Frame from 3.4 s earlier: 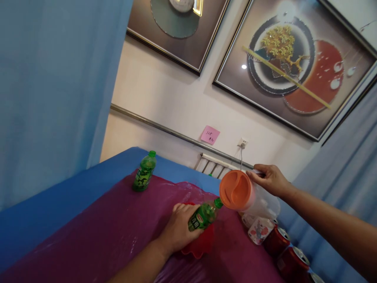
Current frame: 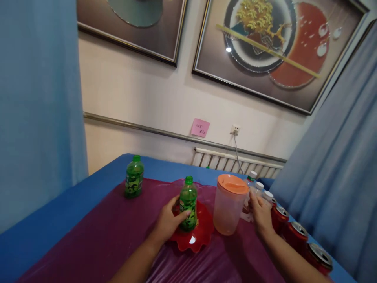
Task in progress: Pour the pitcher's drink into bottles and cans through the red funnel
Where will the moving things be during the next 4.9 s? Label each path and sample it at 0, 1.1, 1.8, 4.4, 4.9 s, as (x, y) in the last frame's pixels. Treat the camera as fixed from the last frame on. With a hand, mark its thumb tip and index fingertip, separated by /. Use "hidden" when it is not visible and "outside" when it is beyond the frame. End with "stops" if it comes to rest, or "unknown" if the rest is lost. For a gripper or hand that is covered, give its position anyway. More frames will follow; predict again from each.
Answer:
green plastic bottle: (188, 205) (196, 218) (268, 225) (275, 225) (275, 225)
green plastic bottle: (134, 177) (134, 177) (134, 177) (133, 176) (148, 173)
left hand: (190, 211)/(185, 196) (196, 226)/(195, 204) (196, 215)/(194, 203) (147, 182)/(136, 180) (163, 180)/(150, 176)
right hand: (252, 193)/(251, 207) (201, 234)/(210, 201) (267, 222)/(274, 214) unknown

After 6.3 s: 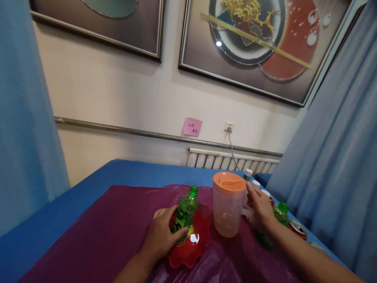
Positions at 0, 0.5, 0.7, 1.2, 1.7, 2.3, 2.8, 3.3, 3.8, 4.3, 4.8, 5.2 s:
clear pitcher with orange lid: (228, 204) (233, 186) (233, 182) stops
green plastic bottle: (185, 214) (187, 216) (187, 217) (189, 219) stops
left hand: (184, 227)/(180, 209) (185, 230)/(183, 209) (186, 233)/(184, 211) (186, 237)/(187, 213) (186, 239)/(187, 213) (186, 240)/(187, 216) stops
right hand: (248, 184)/(249, 198) (237, 160)/(250, 169) (232, 159)/(246, 165) (223, 157)/(239, 161) (222, 158)/(237, 160) stops

